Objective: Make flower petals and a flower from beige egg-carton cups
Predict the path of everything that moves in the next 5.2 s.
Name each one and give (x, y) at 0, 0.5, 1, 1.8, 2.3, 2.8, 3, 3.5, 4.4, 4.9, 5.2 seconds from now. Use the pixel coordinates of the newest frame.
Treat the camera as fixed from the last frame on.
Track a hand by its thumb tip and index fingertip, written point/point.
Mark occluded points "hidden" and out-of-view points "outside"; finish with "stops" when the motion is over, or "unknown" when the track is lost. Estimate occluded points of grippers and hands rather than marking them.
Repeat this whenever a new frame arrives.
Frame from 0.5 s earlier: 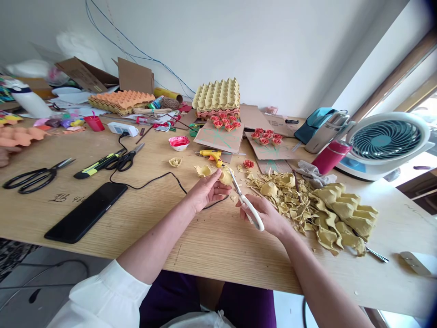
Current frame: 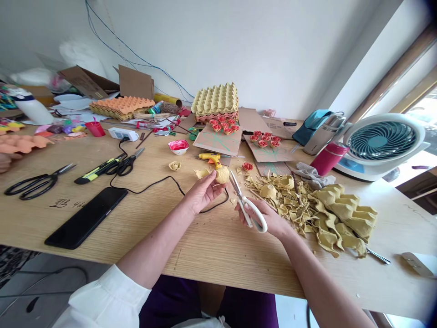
beige egg-carton cup: (222, 175) (224, 175) (230, 180) (229, 179) (230, 181) (228, 177) (227, 177) (227, 176) (228, 175) (229, 178) (230, 180)
left hand: (218, 171)/(221, 175) (222, 175)/(222, 177) (228, 182)/(225, 184) (230, 182)/(230, 173) (232, 184)/(232, 175) (231, 183)/(231, 172) (230, 183)/(230, 172) (230, 182)/(229, 169) (232, 185)/(224, 170) (233, 189)/(226, 173) (234, 191)/(228, 171)
right hand: (242, 205)/(237, 213) (238, 208)/(241, 211) (240, 206)/(247, 208) (241, 208)/(247, 208) (241, 210)/(247, 208) (239, 210)/(249, 211) (239, 209)/(249, 212) (241, 209)/(248, 210) (240, 203)/(247, 208) stops

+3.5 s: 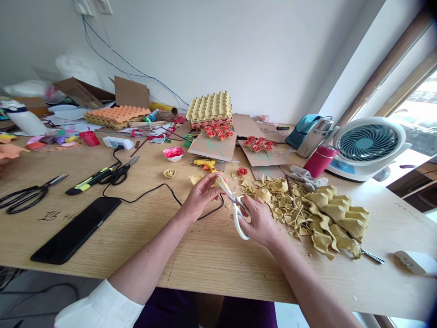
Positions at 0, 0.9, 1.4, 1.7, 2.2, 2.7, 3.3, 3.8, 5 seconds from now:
beige egg-carton cup: (220, 182) (220, 181) (222, 184) (223, 186) (225, 189) (224, 187) (220, 182) (226, 188) (226, 190)
left hand: (223, 188)/(223, 175) (225, 191)/(217, 177) (226, 195)/(219, 179) (228, 197)/(221, 177) (230, 199)/(222, 183) (229, 198)/(219, 181) (222, 192)/(215, 177) (227, 200)/(222, 185) (224, 193)/(224, 186)

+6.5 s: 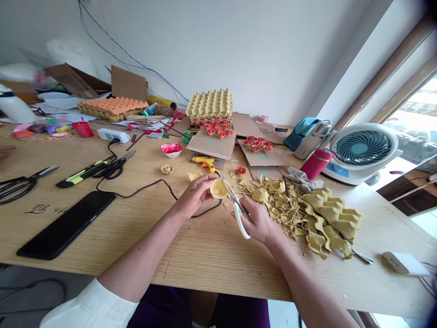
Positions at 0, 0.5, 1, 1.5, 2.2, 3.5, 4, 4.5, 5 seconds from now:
left hand: (216, 181)/(219, 182) (228, 198)/(222, 183) (228, 201)/(225, 188) (222, 190)/(221, 181) (229, 201)/(225, 187) (225, 195)/(226, 182) (219, 188)/(223, 178) (222, 191)/(226, 186) (216, 182)/(222, 181)

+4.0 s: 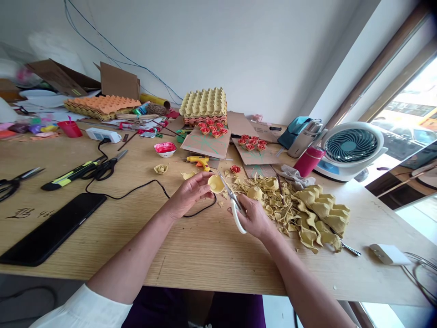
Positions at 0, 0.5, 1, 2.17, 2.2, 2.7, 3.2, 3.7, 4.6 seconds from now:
white-handled scissors: (233, 200) (232, 201) (232, 202) (232, 201) (232, 201) (237, 195) (242, 191) (238, 193) (234, 197)
left hand: (213, 187)/(217, 177) (216, 191)/(220, 186) (209, 182)/(216, 180) (211, 185)/(217, 184) (211, 185)/(217, 184) (211, 186)/(217, 183) (215, 193)/(221, 179) (219, 198)/(220, 181) (208, 181)/(214, 182)
right hand: (231, 208)/(241, 212) (231, 211)/(237, 210) (230, 210)/(240, 213) (229, 211)/(240, 213) (229, 211)/(240, 213) (232, 203)/(242, 210) (237, 197)/(238, 203) (234, 201)/(234, 204) (232, 206)/(234, 209)

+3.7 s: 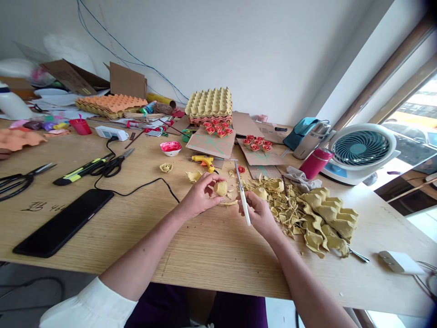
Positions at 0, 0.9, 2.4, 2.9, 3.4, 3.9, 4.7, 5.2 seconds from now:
white-handled scissors: (242, 193) (239, 197) (236, 201) (239, 197) (246, 188) (246, 187) (256, 183) (239, 197)
beige egg-carton cup: (221, 189) (218, 185) (219, 189) (220, 186) (221, 184) (229, 192) (225, 187) (215, 181)
left hand: (224, 198)/(225, 181) (213, 180)/(219, 181) (214, 184)/(220, 181) (216, 184)/(222, 179) (222, 193)/(223, 179) (232, 201)/(231, 186) (227, 195)/(226, 181) (226, 190)/(220, 175)
right hand: (238, 201)/(238, 205) (236, 206)/(238, 209) (233, 211)/(242, 215) (234, 203)/(239, 210) (235, 202)/(237, 197) (231, 202)/(235, 195) (241, 195)/(249, 192) (233, 206)/(242, 207)

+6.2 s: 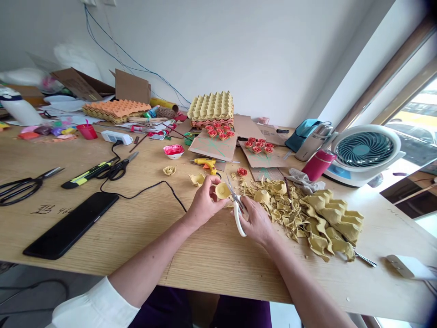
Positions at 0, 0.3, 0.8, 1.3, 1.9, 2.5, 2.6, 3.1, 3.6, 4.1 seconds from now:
white-handled scissors: (236, 201) (236, 202) (237, 201) (237, 200) (237, 201) (237, 201) (238, 201) (240, 198) (239, 199) (242, 195)
beige egg-carton cup: (223, 190) (223, 191) (222, 189) (220, 185) (223, 187) (223, 187) (223, 187) (220, 182) stops
left hand: (230, 199)/(221, 186) (231, 200)/(222, 186) (230, 198)/(223, 185) (229, 195)/(223, 179) (231, 198)/(224, 182) (230, 197)/(224, 183) (230, 197)/(224, 182) (225, 190)/(221, 176) (219, 184)/(221, 181) (218, 184)/(219, 184)
right hand: (234, 211)/(240, 212) (237, 212)/(242, 213) (236, 211)/(245, 214) (237, 209)/(244, 213) (235, 211)/(241, 211) (235, 210)/(244, 214) (236, 209)/(244, 215) (239, 206)/(248, 213) (238, 209)/(245, 213) (243, 204)/(246, 208)

